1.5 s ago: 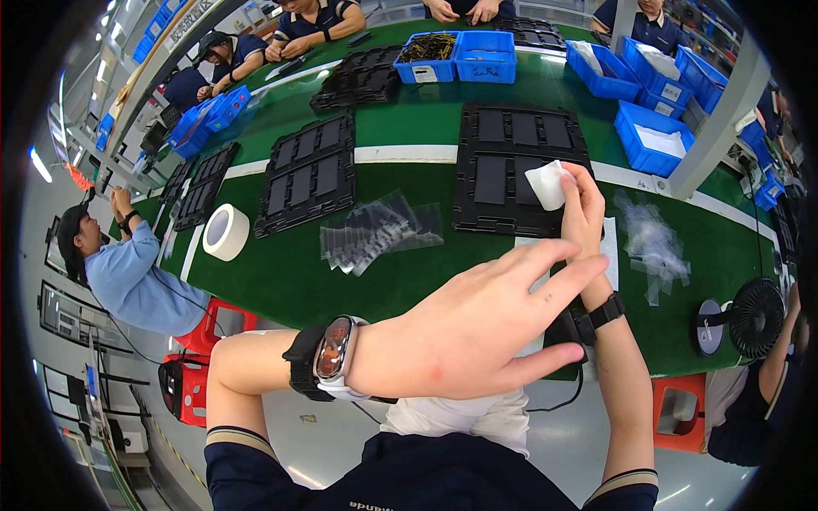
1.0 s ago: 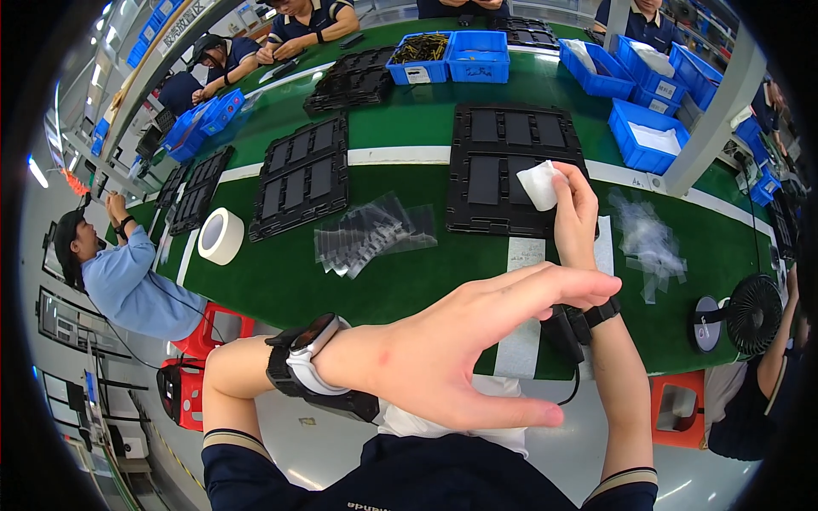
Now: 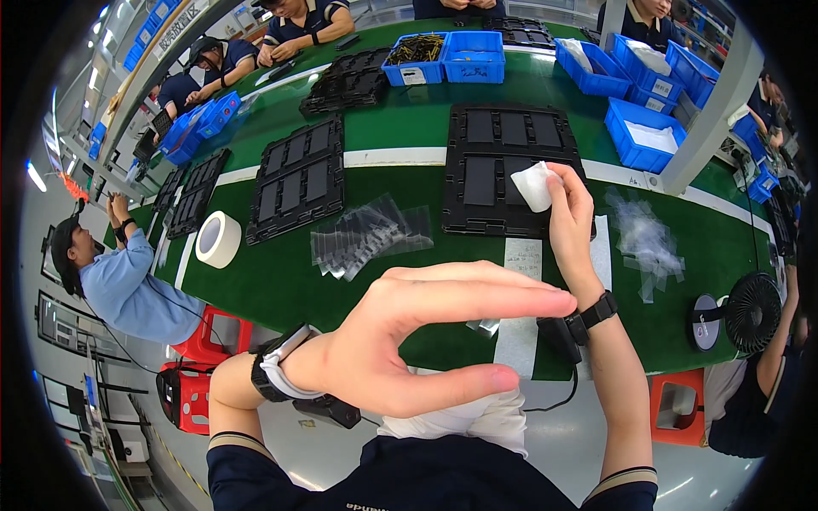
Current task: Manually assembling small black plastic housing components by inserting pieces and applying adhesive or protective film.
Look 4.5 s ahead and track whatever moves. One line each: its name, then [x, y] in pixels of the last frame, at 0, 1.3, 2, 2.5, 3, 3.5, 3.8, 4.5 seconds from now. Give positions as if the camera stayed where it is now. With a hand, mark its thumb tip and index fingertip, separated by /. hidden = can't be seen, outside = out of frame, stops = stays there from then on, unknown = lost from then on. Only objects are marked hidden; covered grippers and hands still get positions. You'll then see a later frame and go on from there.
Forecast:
left hand: [493, 383]/[553, 298] [488, 342]/[508, 325] [471, 297]/[459, 298] [489, 306]/[506, 255] [491, 440]/[556, 248] [315, 208]/[561, 267] unknown

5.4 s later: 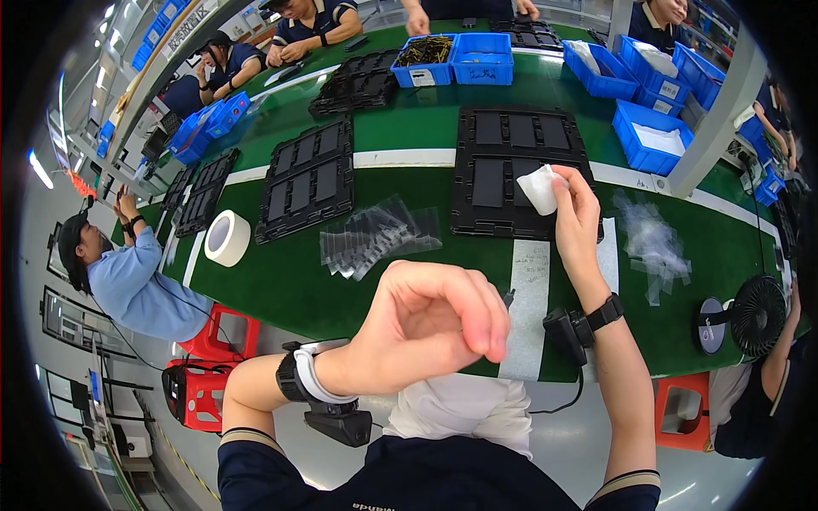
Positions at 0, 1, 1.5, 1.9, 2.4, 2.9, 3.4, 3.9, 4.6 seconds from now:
white folded wipe: [538, 189] [537, 189] [537, 190] [536, 188] [534, 188] [515, 190] [702, 163] stops
left hand: [482, 359]/[468, 352] [490, 327]/[496, 313] [484, 315]/[534, 244] [488, 405]/[547, 238] [501, 317]/[535, 222] [501, 195]/[501, 171] [495, 191]/[497, 176] [495, 192]/[498, 182] [497, 192]/[502, 184]
right hand: [556, 177]/[546, 172] [555, 177]/[546, 170] [554, 177]/[545, 171] [554, 178]/[545, 172] [551, 180]/[543, 172] [519, 210]/[516, 186] [699, 170]/[712, 175] [688, 159]/[708, 159] [690, 141]/[588, 97]

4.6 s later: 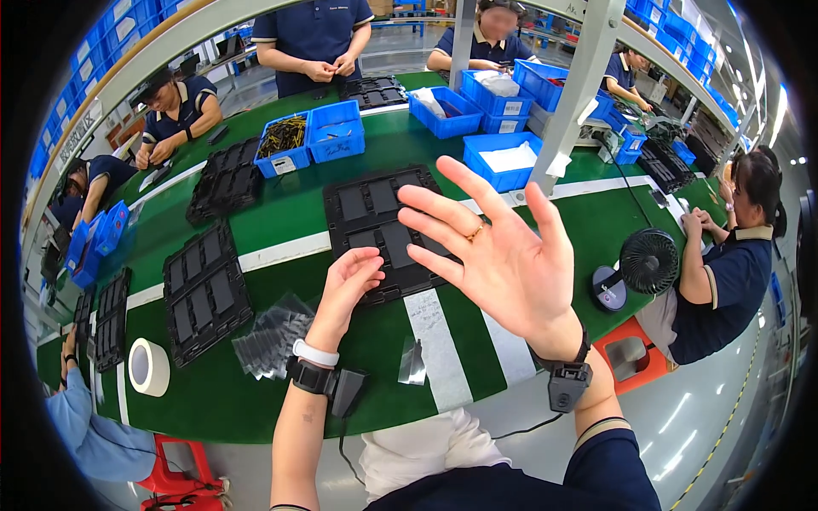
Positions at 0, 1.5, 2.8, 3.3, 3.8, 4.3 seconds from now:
flat black rectangular component: [353, 203] [353, 203] [353, 203] [353, 203] [354, 203] [375, 232]
small black adhesive strip on clear film: [413, 362] [413, 362] [429, 328] [429, 342] stops
left hand: [376, 261]/[378, 251] [405, 366]/[405, 345] [423, 332]/[419, 325] [426, 339]/[421, 329] [428, 337]/[423, 327] [398, 290]/[398, 290]
right hand: [533, 174]/[438, 166] [419, 279]/[404, 243] [484, 209]/[484, 210] [431, 226]/[430, 220] [363, 222]/[370, 204] [397, 258]/[393, 230]

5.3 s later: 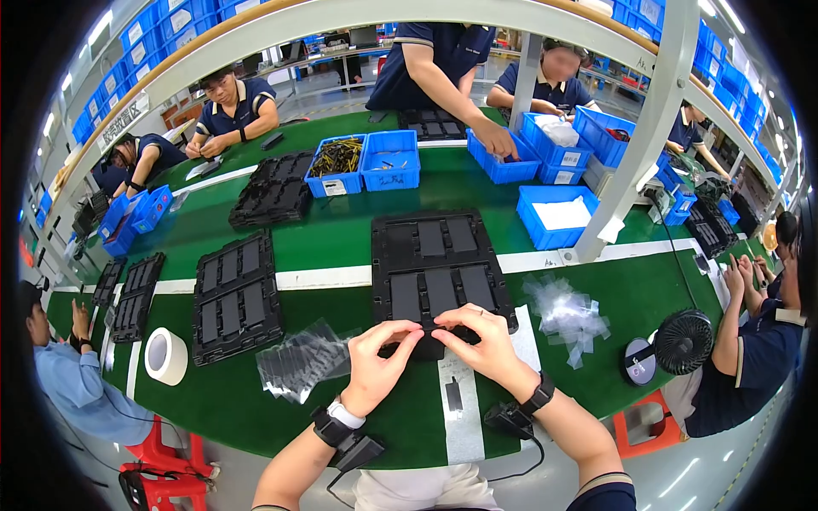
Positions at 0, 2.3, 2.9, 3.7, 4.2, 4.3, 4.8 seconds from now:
flat black rectangular component: [428, 341] [433, 339] [458, 365] [483, 405] stops
small black adhesive strip on clear film: [454, 395] [454, 395] [454, 395] [459, 411] stops
left hand: [416, 334]/[415, 325] [425, 341]/[438, 333] [444, 365]/[452, 363] [453, 413]/[450, 398] [454, 412]/[449, 399] unknown
right hand: [436, 334]/[439, 322] [447, 339]/[436, 307] [475, 384]/[472, 329] [490, 432]/[479, 412] stops

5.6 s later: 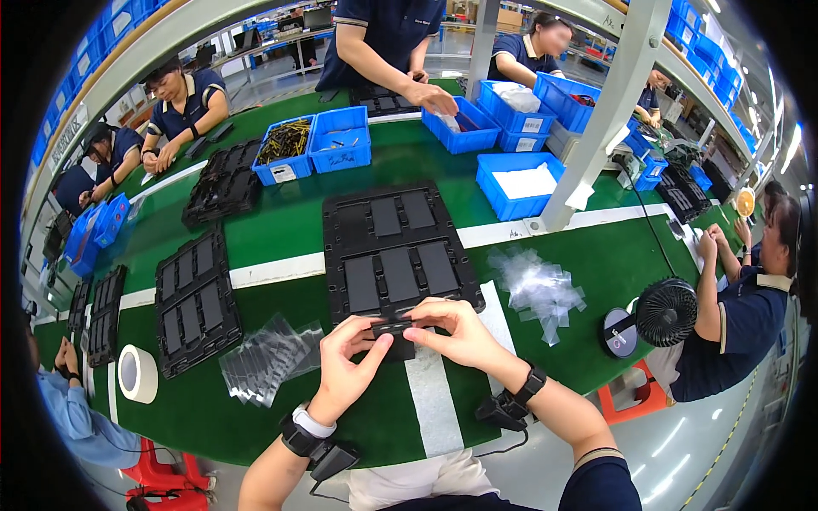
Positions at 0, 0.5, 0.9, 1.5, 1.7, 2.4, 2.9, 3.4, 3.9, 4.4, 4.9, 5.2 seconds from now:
flat black rectangular component: [396, 340] [392, 342] [402, 363] [409, 350] [411, 351] [415, 349] [414, 346] [411, 344] [410, 341] [402, 352] [385, 342] [393, 341]
small black adhesive strip on clear film: [391, 324] [387, 324] [394, 333] [403, 314] [404, 315] [404, 314] [404, 311] [407, 313] [409, 317] [404, 325] [385, 317] [401, 319]
left hand: [388, 339]/[387, 323] [383, 340]/[376, 328] [389, 348]/[387, 336] [390, 339]/[388, 319] [390, 340]/[389, 321] [379, 329]/[388, 323] [379, 328]/[388, 324] [387, 337]/[387, 326] [395, 346]/[393, 332] [390, 341]/[385, 342] [378, 327]/[377, 317] [390, 333]/[388, 316]
right hand: [408, 335]/[400, 320] [407, 332]/[406, 323] [409, 332]/[408, 338] [407, 342]/[396, 329] [408, 343]/[398, 331] [414, 342]/[402, 332] [412, 340]/[404, 331] [410, 339]/[403, 330] [408, 338]/[402, 326] [402, 350]/[391, 335] [409, 343]/[416, 348] [405, 346]/[407, 308]

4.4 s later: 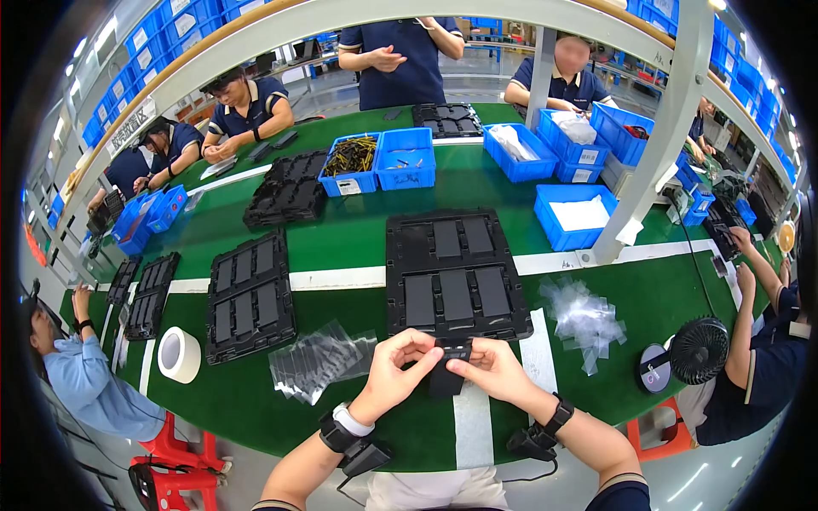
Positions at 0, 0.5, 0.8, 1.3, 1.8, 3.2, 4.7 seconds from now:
flat black rectangular component: [449, 368] [433, 357] [442, 357] [448, 350] [447, 356] [447, 360] [454, 345]
small black adhesive strip on clear film: [455, 342] [438, 333] [453, 337] [470, 324] [467, 333] [470, 341] [476, 322]
left hand: [439, 356]/[434, 356] [429, 342]/[428, 332] [439, 348]/[439, 333] [448, 353]/[456, 352] [447, 360]/[456, 355] [449, 362]/[451, 363] [446, 353]/[461, 353]
right hand: [449, 365]/[440, 351] [457, 360]/[462, 365] [452, 362]/[458, 327] [468, 346]/[469, 321] [463, 356]/[459, 324] [469, 339]/[476, 353] [469, 345]/[468, 316]

